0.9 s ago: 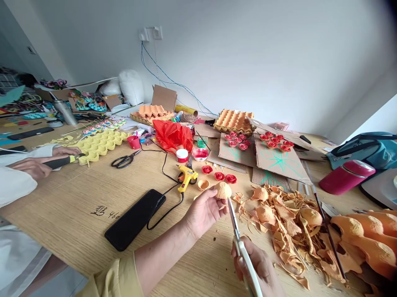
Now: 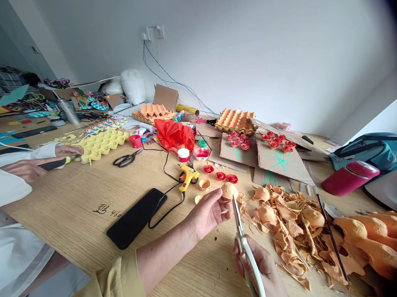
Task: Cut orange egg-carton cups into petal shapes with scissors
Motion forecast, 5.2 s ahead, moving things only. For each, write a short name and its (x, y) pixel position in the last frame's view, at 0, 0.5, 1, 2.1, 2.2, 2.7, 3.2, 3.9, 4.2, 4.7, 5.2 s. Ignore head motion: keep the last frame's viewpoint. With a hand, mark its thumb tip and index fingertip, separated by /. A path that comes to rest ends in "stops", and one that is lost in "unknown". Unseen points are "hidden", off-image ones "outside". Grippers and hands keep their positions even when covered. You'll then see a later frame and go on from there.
left hand: (222, 190)/(226, 194) (229, 195)/(226, 200) (231, 197)/(227, 201) (234, 201)/(230, 205) (234, 201)/(230, 205) (233, 201)/(231, 205) (233, 200)/(231, 203) (220, 192)/(222, 194) (226, 193)/(227, 197) (232, 201)/(228, 203) (236, 206)/(231, 208)

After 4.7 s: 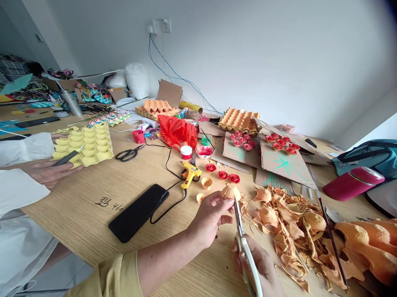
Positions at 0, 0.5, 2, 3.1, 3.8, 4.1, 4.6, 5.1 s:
white-handled scissors: (241, 236) (243, 236) (242, 239) (247, 243) (246, 237) (246, 237) (246, 237) (241, 240)
orange egg-carton cup: (231, 193) (233, 197) (226, 189) (240, 197) (236, 198) (236, 198) (234, 196) (227, 194)
left hand: (237, 200)/(232, 202) (240, 206)/(235, 207) (224, 192)/(225, 192) (241, 209)/(237, 206) (240, 205)/(238, 205) (240, 204)/(238, 204) (240, 203)/(237, 202) (221, 193)/(225, 188)

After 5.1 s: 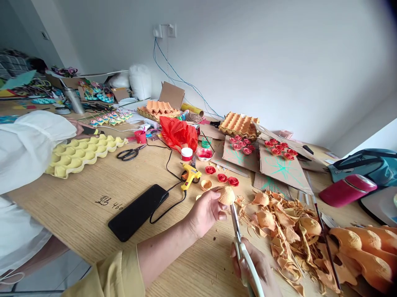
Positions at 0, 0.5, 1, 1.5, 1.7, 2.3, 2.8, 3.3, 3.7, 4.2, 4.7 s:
white-handled scissors: (239, 242) (240, 242) (242, 243) (244, 242) (244, 241) (244, 239) (252, 236) (257, 228) stops
orange egg-carton cup: (226, 196) (235, 197) (236, 197) (238, 201) (238, 202) (237, 201) (220, 177) (231, 211) (232, 217) stops
left hand: (221, 194)/(225, 190) (233, 205)/(232, 203) (237, 205)/(232, 203) (241, 209)/(236, 206) (241, 210)/(237, 208) (240, 207)/(237, 207) (222, 184)/(219, 183) (227, 216)/(228, 223) (229, 222)/(227, 231) (204, 196)/(205, 193) (203, 209)/(205, 200)
right hand: (238, 259)/(231, 263) (234, 252)/(240, 264) (237, 254)/(236, 259) (237, 254)/(234, 253) (237, 255)/(233, 252) (239, 252)/(238, 262) (245, 250)/(242, 259) (252, 246)/(248, 237) (249, 245)/(248, 246) (250, 244)/(249, 244) (252, 245)/(250, 241)

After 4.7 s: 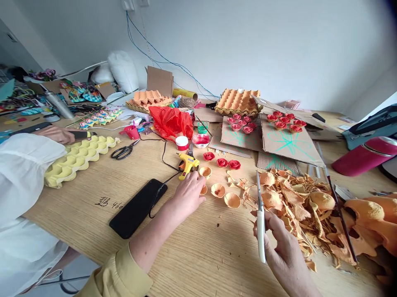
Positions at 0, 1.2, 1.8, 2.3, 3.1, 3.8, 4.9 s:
white-handled scissors: (261, 211) (246, 219) (244, 216) (244, 215) (244, 215) (245, 216) (269, 207)
orange egg-carton cup: (203, 190) (230, 200) (229, 199) (229, 198) (229, 199) (234, 204) (245, 226)
left hand: (203, 198)/(204, 189) (232, 197)/(228, 199) (233, 198)/(230, 199) (238, 203)/(231, 202) (236, 202)/(231, 202) (235, 203)/(230, 202) (246, 222)/(241, 219)
right hand: (256, 229)/(255, 225) (243, 236)/(253, 244) (245, 234)/(253, 235) (245, 232)/(251, 224) (245, 231)/(250, 222) (244, 236)/(251, 236) (251, 224)/(253, 212)

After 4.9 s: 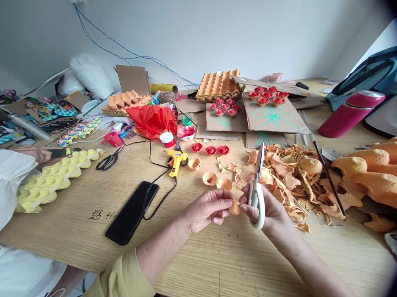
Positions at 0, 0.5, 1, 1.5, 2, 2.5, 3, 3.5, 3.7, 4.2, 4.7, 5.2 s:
white-handled scissors: (257, 184) (258, 184) (267, 185) (240, 196) (239, 196) (237, 197) (238, 200) (238, 203) (237, 203) (236, 205) (251, 193) (245, 202)
orange egg-carton cup: (234, 207) (235, 206) (231, 197) (220, 187) (219, 187) (218, 188) (218, 190) (214, 189) (213, 188) (212, 187) (218, 190) (218, 193)
left hand: (235, 203)/(232, 202) (238, 205)/(232, 203) (231, 197)/(225, 194) (223, 184)/(221, 186) (222, 184)/(220, 185) (226, 191)/(225, 189) (225, 192)/(225, 191) (226, 194)/(227, 193) (225, 194)/(224, 195) (222, 194)/(219, 196) (220, 189)/(216, 190) (221, 190)/(218, 193)
right hand: (241, 204)/(243, 192) (242, 203)/(244, 192) (246, 200)/(249, 191) (242, 210)/(249, 209) (242, 209)/(245, 203) (236, 215)/(242, 203) (240, 218)/(247, 213) (236, 221)/(250, 220) (237, 221)/(248, 219) (238, 221)/(249, 222) (246, 205)/(250, 211) (240, 217)/(244, 223)

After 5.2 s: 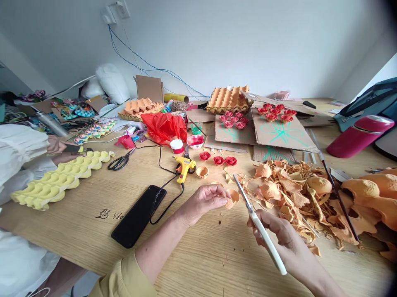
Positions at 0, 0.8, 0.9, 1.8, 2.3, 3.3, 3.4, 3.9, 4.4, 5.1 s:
white-handled scissors: (253, 215) (267, 199) (269, 198) (247, 214) (244, 211) (245, 214) (245, 213) (245, 215) (246, 214) (269, 205)
orange egg-carton cup: (228, 203) (239, 215) (242, 212) (226, 191) (226, 191) (230, 196) (230, 196) (229, 193) (228, 192) (241, 215)
left hand: (232, 201)/(227, 204) (249, 232)/(244, 205) (248, 227)/(243, 203) (226, 197)/(222, 198) (231, 201)/(228, 200) (237, 209)/(233, 211) (237, 209)/(233, 210) (234, 205)/(231, 205) (231, 202)/(229, 199) (243, 219)/(246, 214)
right hand: (249, 230)/(251, 237) (248, 216)/(251, 207) (248, 215)/(253, 205) (242, 225)/(253, 232) (243, 226)/(248, 226) (245, 233)/(252, 232) (246, 233)/(254, 233) (242, 231)/(257, 237) (245, 225)/(258, 237) (248, 224)/(251, 215)

